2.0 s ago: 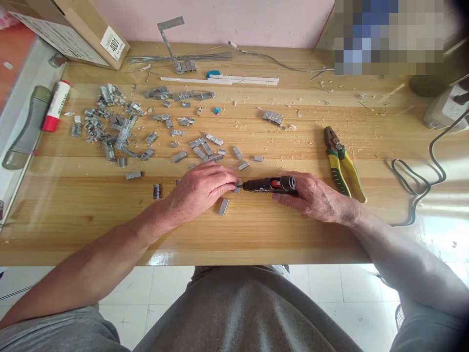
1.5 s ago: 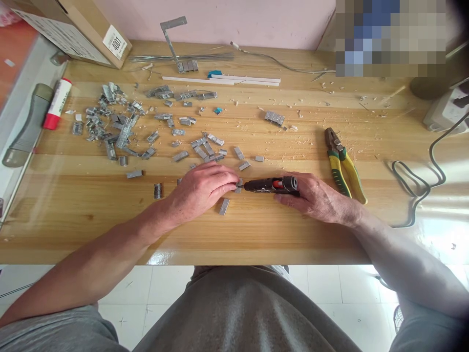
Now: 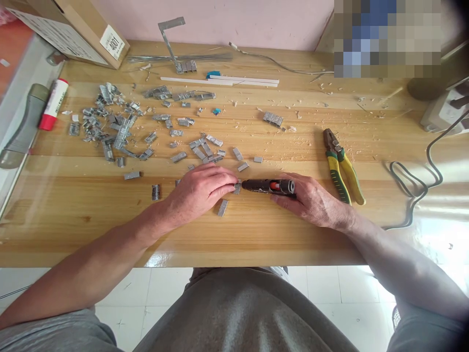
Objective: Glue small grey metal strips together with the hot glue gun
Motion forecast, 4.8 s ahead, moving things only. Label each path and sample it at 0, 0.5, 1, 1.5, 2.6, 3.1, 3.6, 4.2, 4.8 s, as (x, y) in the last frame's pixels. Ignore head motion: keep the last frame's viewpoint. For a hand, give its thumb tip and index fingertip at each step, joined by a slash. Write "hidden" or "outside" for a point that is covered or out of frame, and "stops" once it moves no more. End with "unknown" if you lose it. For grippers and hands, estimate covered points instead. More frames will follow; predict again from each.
black hot glue gun: (270, 186) (270, 188) (270, 187) (270, 189) (269, 191) (270, 190) (267, 199) stops

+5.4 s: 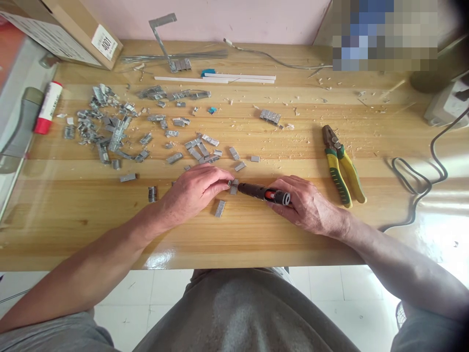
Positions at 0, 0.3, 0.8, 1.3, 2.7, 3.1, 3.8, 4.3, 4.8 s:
small grey metal strip: (234, 182) (234, 182) (234, 181) (234, 182) (184, 140) (154, 158) (139, 156) (136, 151) (133, 147)
left hand: (229, 184)/(234, 182) (229, 183)/(233, 181) (229, 180)/(232, 180) (229, 181)/(232, 180) (181, 143)/(185, 139) (158, 162)/(166, 162) (159, 159)/(155, 146) (136, 163)/(135, 146) (125, 143)/(138, 137)

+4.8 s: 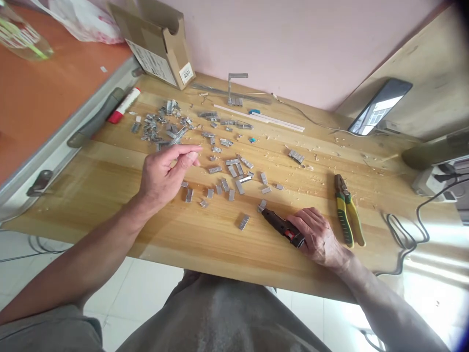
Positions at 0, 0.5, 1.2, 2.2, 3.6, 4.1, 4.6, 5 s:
black hot glue gun: (284, 227) (287, 223) (296, 226) (290, 235) (272, 230) stops
small grey metal strip: (194, 156) (195, 152) (259, 195) hidden (254, 202) stops
left hand: (195, 153)/(201, 150) (194, 155)/(197, 157) (254, 200)/(253, 191) (247, 211)/(246, 210) (249, 202)/(251, 204) stops
right hand: (294, 228)/(285, 223) (296, 227)/(289, 223) (302, 237)/(297, 224) (299, 245)/(293, 231) (285, 236)/(274, 223) (283, 237)/(272, 225) stops

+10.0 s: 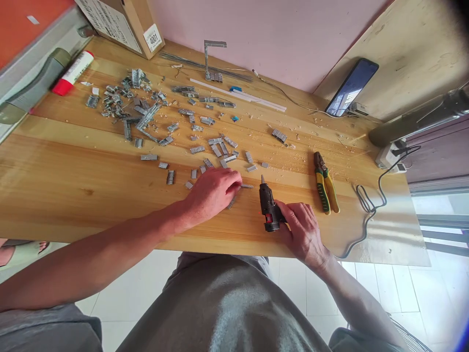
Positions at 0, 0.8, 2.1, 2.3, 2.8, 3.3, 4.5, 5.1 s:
black hot glue gun: (269, 206) (276, 199) (257, 199) (257, 200) (257, 201) (254, 205) (257, 201) (254, 207)
small grey metal strip: (245, 186) (240, 177) (238, 176) (238, 176) (239, 177) (239, 176) (240, 177) (237, 180)
small grey metal strip: (250, 187) (243, 174) (243, 173) (243, 173) (244, 174) (243, 174) stops
left hand: (234, 184)/(237, 189) (231, 181)/(233, 187) (228, 177)/(233, 183) stops
right hand: (281, 218)/(271, 202) (288, 209)/(279, 192) (270, 202)/(261, 191) (271, 203)/(261, 192) (269, 204)/(262, 193) (267, 208)/(257, 196) (269, 207)/(261, 195) (267, 212)/(259, 200)

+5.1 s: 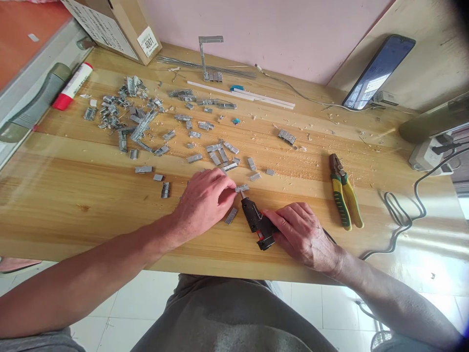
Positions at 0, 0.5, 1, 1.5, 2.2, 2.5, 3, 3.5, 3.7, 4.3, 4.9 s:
black hot glue gun: (259, 222) (260, 220) (260, 218) (263, 213) (265, 213) (262, 215) (265, 221) (268, 220) (272, 218) (267, 221) (265, 219)
right hand: (274, 228)/(264, 214) (275, 226)/(266, 213) (276, 224)/(265, 210) (276, 219)/(268, 206) (280, 220)/(270, 207) (276, 223)/(267, 210) (278, 229)/(268, 215) (280, 230)/(270, 215) (282, 230)/(273, 215) (281, 229)/(268, 214) (279, 226)/(267, 216)

